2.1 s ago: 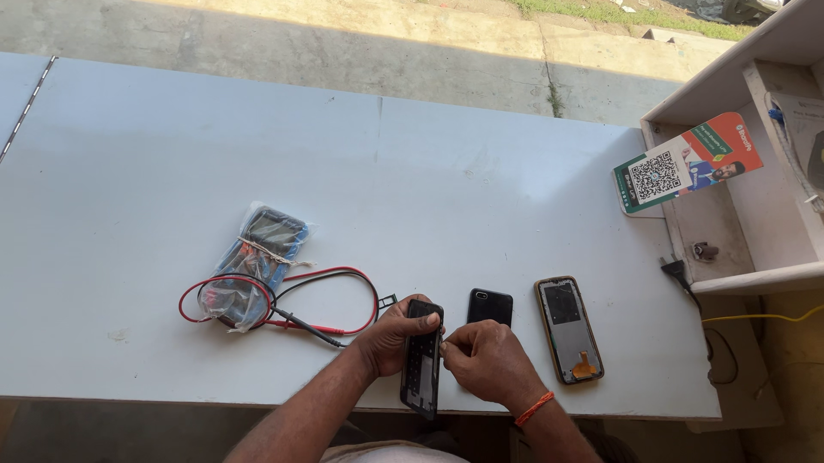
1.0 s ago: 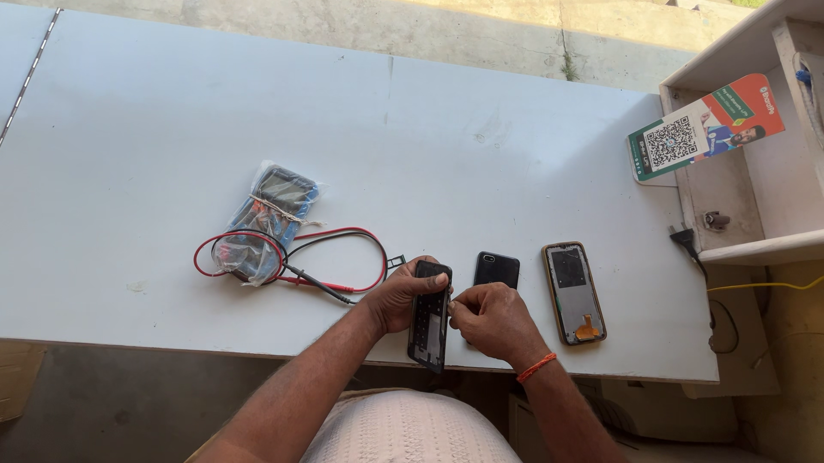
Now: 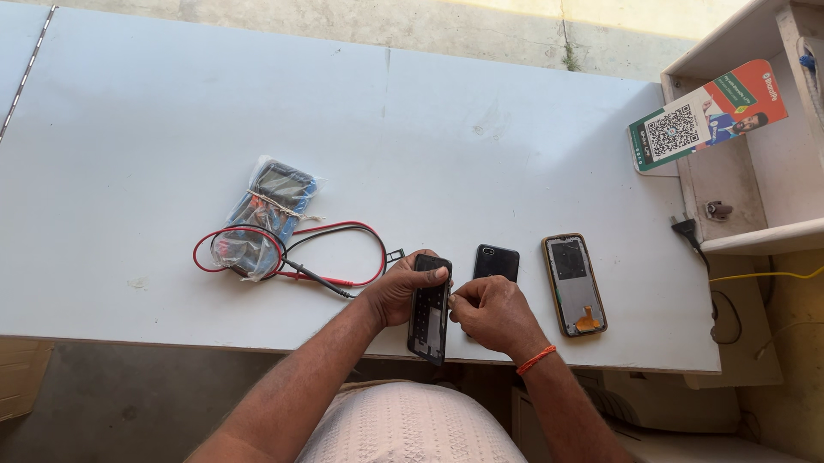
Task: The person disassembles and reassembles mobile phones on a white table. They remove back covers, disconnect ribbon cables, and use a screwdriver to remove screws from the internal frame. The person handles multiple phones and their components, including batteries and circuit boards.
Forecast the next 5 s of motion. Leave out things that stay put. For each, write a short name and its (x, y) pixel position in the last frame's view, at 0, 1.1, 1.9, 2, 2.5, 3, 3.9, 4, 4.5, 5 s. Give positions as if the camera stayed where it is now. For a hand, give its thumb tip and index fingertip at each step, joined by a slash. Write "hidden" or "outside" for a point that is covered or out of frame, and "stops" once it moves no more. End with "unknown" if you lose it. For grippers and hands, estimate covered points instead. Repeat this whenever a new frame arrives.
black Oppo phone body: (430, 309) (431, 309) (430, 308) (431, 310) (440, 304) (468, 284) (434, 281) (435, 282) (439, 283) (443, 288)
black Oppo back cover: (496, 266) (496, 266) (496, 266) (496, 266) (496, 266) (496, 266) (492, 287) (500, 282) (490, 282) (481, 283)
left hand: (444, 268)/(439, 265) (445, 269)/(439, 266) (445, 269)/(440, 265) (446, 270)/(440, 266) (443, 262)/(437, 261) (438, 251)/(444, 249) (455, 271)/(439, 262) (459, 272)/(436, 257) (463, 278)/(444, 260) (456, 289)/(445, 264)
right hand: (456, 300)/(454, 312) (456, 300)/(455, 312) (456, 300)/(456, 315) (458, 301)/(456, 316) (464, 303)/(458, 302) (477, 308)/(479, 294) (467, 319)/(514, 285) (487, 311)/(516, 280) (509, 294)/(487, 279) (494, 300)/(477, 273)

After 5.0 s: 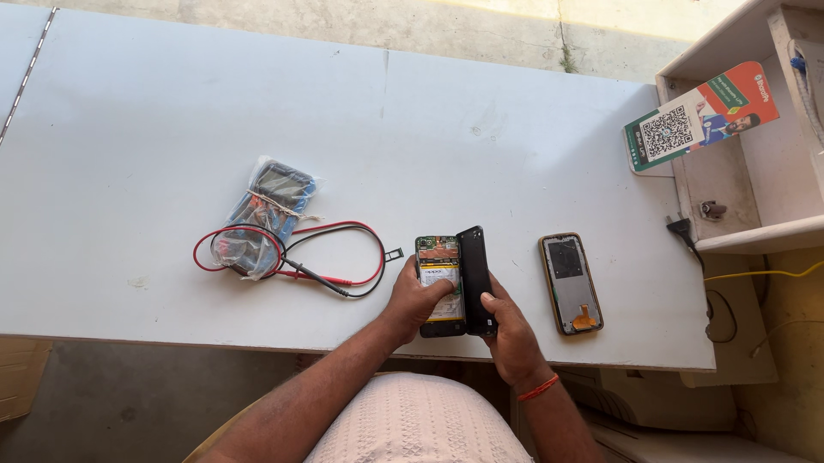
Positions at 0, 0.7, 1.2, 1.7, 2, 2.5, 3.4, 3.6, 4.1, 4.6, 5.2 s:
black Oppo phone body: (439, 286) (433, 284) (444, 278) (457, 265) (464, 261) (458, 291) (467, 315) (467, 314) (466, 312) stops
black Oppo back cover: (476, 280) (445, 284) (444, 278) (459, 264) (465, 261) (459, 290) (468, 314) (468, 314) (467, 312) stops
tiny black phone button piece: hidden hidden hidden hidden hidden hidden hidden hidden (428, 252) (432, 253) (433, 228)
left hand: (452, 286)/(441, 262) (423, 257)/(450, 264) (424, 256)/(445, 259) (460, 274)/(461, 284) (468, 299)/(462, 295) (434, 245)/(452, 254) (442, 267)/(435, 257) (440, 263)/(435, 261) (429, 244)/(434, 249) (424, 256)/(427, 247) (402, 257)/(396, 250)
right hand: (489, 297)/(473, 270) (425, 317)/(454, 274) (451, 298)/(475, 265) (492, 290)/(481, 298) (493, 286)/(480, 300) (482, 298)/(471, 319) (502, 285)/(475, 302) (502, 284)/(476, 307) (499, 283)/(475, 306) (497, 282)/(475, 307) (491, 285)/(476, 310)

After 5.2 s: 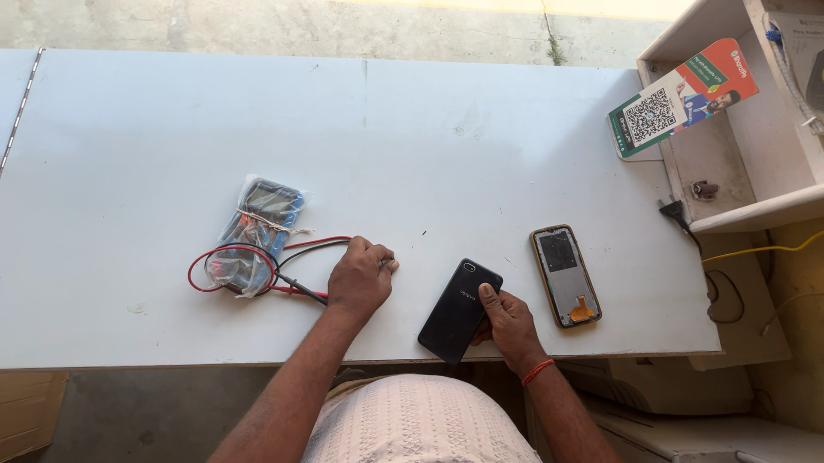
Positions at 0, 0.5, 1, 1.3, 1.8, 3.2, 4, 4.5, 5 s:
black Oppo phone body: (460, 310) (444, 289) (414, 278) (415, 274) (408, 264) stops
black Oppo back cover: (460, 310) (443, 290) (414, 275) (415, 269) (412, 260) stops
rainbow printed phone case: (565, 277) (565, 277) (565, 277) (565, 277) (511, 277) (483, 280) (484, 284) (485, 284) (457, 293)
screenless phone with orange ribbon cable: (565, 277) (565, 277) (565, 277) (565, 277) (513, 277) (485, 280) (486, 284) (487, 284) (462, 293)
left hand: (395, 264)/(389, 258) (399, 269)/(390, 265) (424, 286)/(399, 258) (431, 291)/(411, 264) (468, 307)/(455, 283) (474, 336)/(468, 285) (473, 337)/(469, 290) (471, 334)/(468, 288) (457, 292)/(456, 255)
right hand: (486, 286)/(474, 311) (447, 293)/(467, 256) (431, 288)/(439, 262) (529, 300)/(560, 274) (515, 295)/(509, 287) (480, 320)/(485, 279) (483, 323)/(492, 277) (485, 322)/(494, 276) (447, 348)/(478, 268)

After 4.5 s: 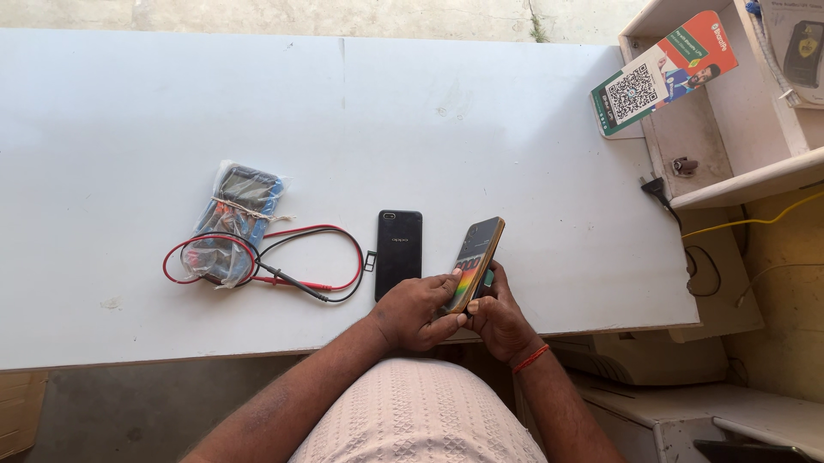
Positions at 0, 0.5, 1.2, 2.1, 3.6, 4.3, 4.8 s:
rainbow printed phone case: (474, 266) (446, 276) (444, 276) (430, 275) (401, 307) stops
screenless phone with orange ribbon cable: (476, 266) (451, 276) (445, 276) (430, 275) (405, 301) stops
left hand: (462, 317)/(456, 271) (447, 276)/(444, 239) (408, 236)/(431, 238) (448, 260)/(382, 232) (423, 274)/(448, 292) stops
right hand: (475, 305)/(482, 258) (437, 332)/(466, 251) (447, 331)/(465, 258) (435, 322)/(454, 264) (433, 286)/(463, 266) (438, 283)/(466, 267) (434, 278)/(462, 265)

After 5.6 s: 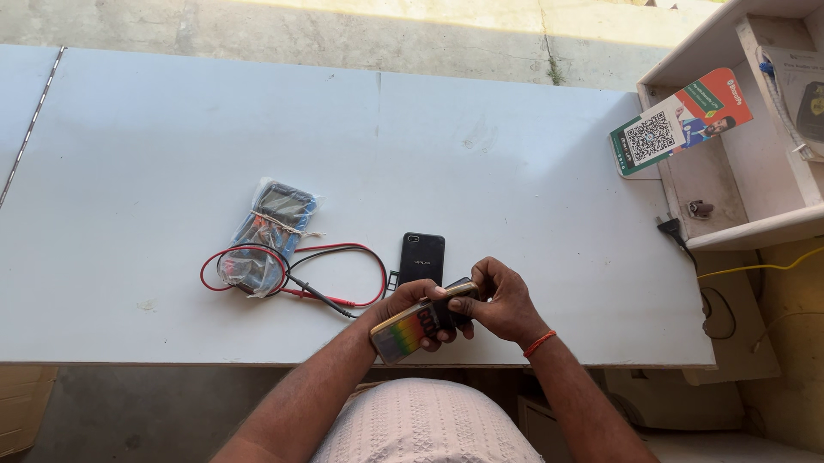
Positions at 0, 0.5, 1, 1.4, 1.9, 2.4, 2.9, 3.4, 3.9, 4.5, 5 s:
rainbow printed phone case: (422, 323) (422, 323) (425, 322) (423, 321) (424, 324) (435, 330) (441, 331) (444, 337) (447, 339) (595, 281) (555, 282)
screenless phone with orange ribbon cable: (426, 318) (427, 317) (428, 315) (426, 315) (427, 315) (434, 318) (434, 311) (436, 321) (422, 306) (400, 297) (399, 297)
grey back cover with Joker print: hidden hidden hidden hidden hidden hidden hidden hidden (421, 305) (399, 297) (398, 297)
left hand: (442, 292)/(465, 306) (442, 292)/(466, 307) (444, 291)/(465, 308) (442, 296)/(469, 311) (446, 289)/(469, 314) (461, 289)/(481, 313) (461, 285)/(477, 304) (458, 299)/(480, 294) (424, 271)/(447, 260) (386, 256)/(434, 247) (384, 253)/(437, 248)
right hand: (451, 303)/(479, 291) (453, 311)/(480, 292) (454, 307)/(481, 291) (477, 298)/(483, 291) (475, 300)/(482, 294) (480, 297)/(482, 291) (481, 290)/(475, 283) (486, 305)/(482, 296) (476, 304)/(478, 280) (635, 294)/(641, 290) (574, 330)/(563, 293)

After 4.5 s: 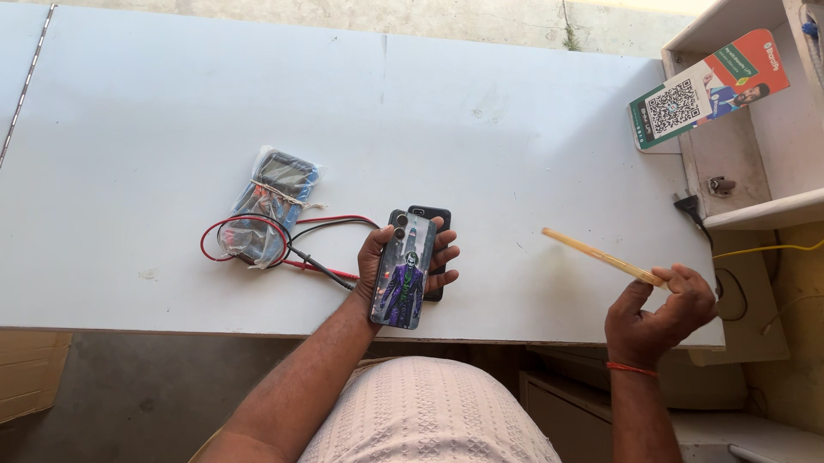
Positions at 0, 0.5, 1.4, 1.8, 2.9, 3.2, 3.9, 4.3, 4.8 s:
black Oppo phone body: (434, 244) (434, 244) (434, 244) (434, 244) (382, 233) stops
black Oppo back cover: (434, 221) (434, 221) (434, 221) (434, 221) (382, 233) stops
rainbow printed phone case: (605, 258) (564, 259) (562, 261) (614, 259) stops
screenless phone with orange ribbon cable: (403, 270) (402, 270) (406, 271) (419, 272) (464, 250) (461, 248) (464, 250) (464, 250) (463, 258)
grey back cover with Joker print: (403, 270) (402, 271) (405, 271) (418, 272) (463, 250) (462, 249) (454, 262) (431, 273) (421, 269)
left hand: (389, 229)/(439, 220) (388, 226)/(443, 222) (395, 228)/(445, 224) (401, 225)/(447, 225) (430, 246)/(412, 219) (440, 286)/(437, 265) (442, 287)/(431, 254) (439, 279)/(410, 230) (420, 269)/(411, 235)
right hand: (646, 272)/(653, 268) (581, 308)/(572, 270) (550, 291)/(577, 270) (475, 285)/(468, 279) (452, 286)/(492, 243) (446, 282)/(490, 242) (456, 289)/(466, 264) (436, 333)/(445, 302) (459, 318)/(489, 276)

